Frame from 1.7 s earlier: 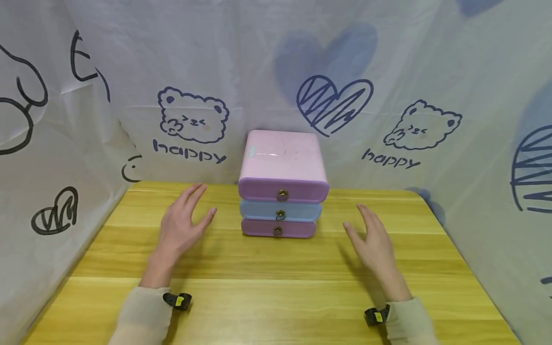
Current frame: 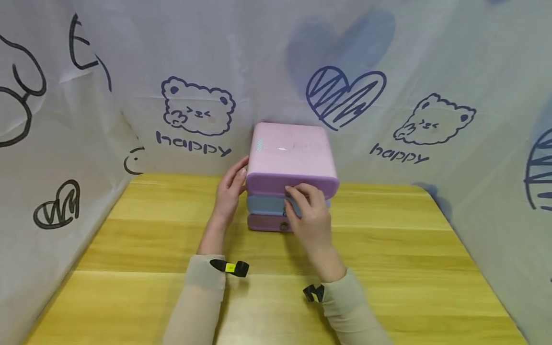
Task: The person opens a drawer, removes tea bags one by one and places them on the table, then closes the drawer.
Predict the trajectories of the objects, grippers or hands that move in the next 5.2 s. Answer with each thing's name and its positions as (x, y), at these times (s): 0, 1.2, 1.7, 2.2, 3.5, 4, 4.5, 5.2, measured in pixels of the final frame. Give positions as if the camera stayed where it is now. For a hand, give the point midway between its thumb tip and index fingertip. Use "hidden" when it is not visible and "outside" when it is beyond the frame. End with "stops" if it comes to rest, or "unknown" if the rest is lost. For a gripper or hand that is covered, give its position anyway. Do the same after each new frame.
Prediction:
purple plastic drawer with metal knob: (292, 185) (292, 186) (291, 185) (292, 186) (292, 200) (291, 207) (292, 210) (291, 216)
right hand: (285, 191) (285, 192) (287, 190) (286, 192) (284, 217) (283, 229) (283, 237) (284, 254)

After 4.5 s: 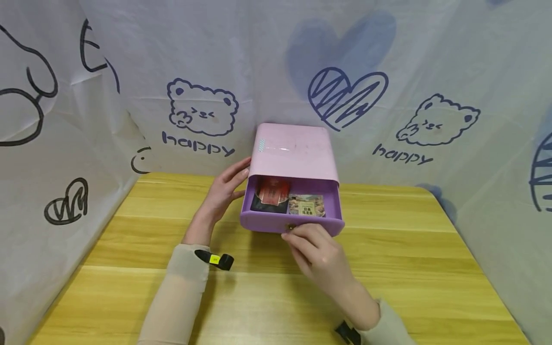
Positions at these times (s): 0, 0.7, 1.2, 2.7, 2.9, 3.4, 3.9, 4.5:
beige and black tea bag: (306, 206) (306, 206) (306, 206) (306, 206) (306, 206) (306, 206) (306, 206) (304, 217)
right hand: (283, 235) (284, 252) (284, 255) (307, 212) (304, 208) (301, 206) (298, 210) (297, 213)

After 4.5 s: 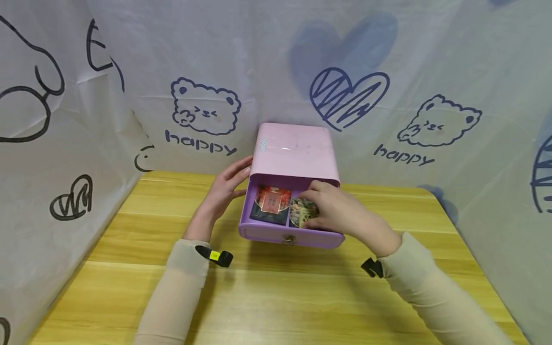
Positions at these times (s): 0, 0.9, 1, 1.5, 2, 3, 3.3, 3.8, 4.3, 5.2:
beige and black tea bag: (304, 214) (307, 214) (306, 214) (311, 212) (318, 209) (348, 195) (360, 198) (372, 203) (371, 209) (365, 207)
right hand: (298, 212) (301, 211) (301, 211) (301, 205) (314, 200) (348, 187) (360, 189) (371, 196) (369, 202) (363, 201)

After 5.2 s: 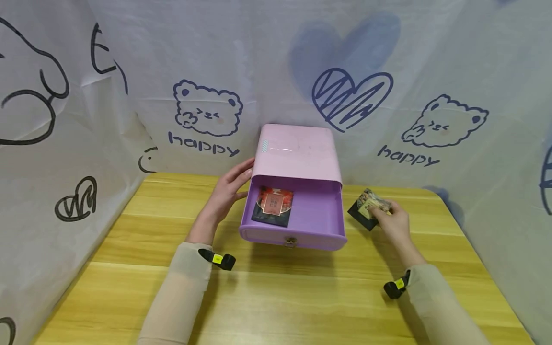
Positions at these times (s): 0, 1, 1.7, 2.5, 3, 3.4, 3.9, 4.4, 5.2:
beige and black tea bag: (368, 209) (358, 200) (353, 197) stops
right hand: (367, 203) (356, 194) (349, 194) (348, 195) (350, 198) (355, 187) (356, 176) (349, 172) (319, 184)

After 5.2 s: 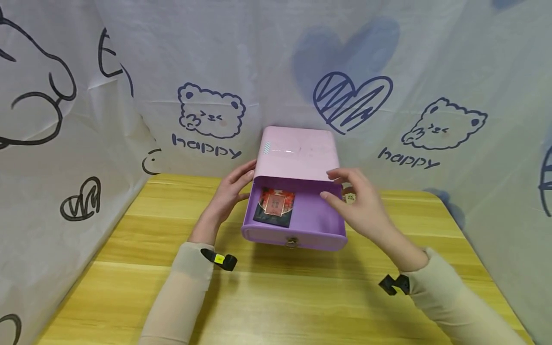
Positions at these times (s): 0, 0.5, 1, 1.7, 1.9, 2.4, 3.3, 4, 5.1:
red and black tea bag: (273, 207) (273, 207) (273, 207) (274, 208) (276, 208) (276, 208) (278, 212) (281, 211) (302, 194)
right hand: (320, 185) (294, 199) (284, 204) (277, 209) (278, 209) (283, 210) (279, 207) (281, 205) (304, 184)

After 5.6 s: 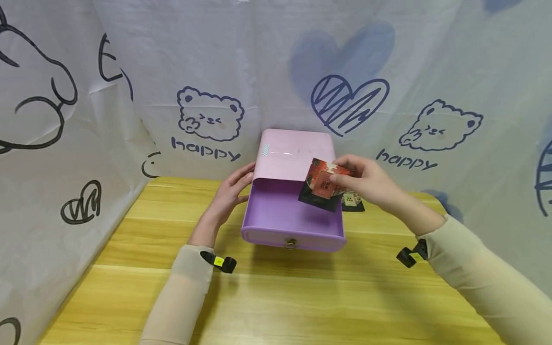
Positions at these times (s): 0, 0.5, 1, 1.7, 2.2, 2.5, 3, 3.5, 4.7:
red and black tea bag: (323, 185) (350, 184) (371, 190) (381, 211) (384, 213) (383, 209) (381, 202) (378, 200) (373, 200)
right hand: (325, 175) (351, 175) (372, 181) (378, 201) (380, 204) (381, 199) (381, 193) (380, 194) (373, 199)

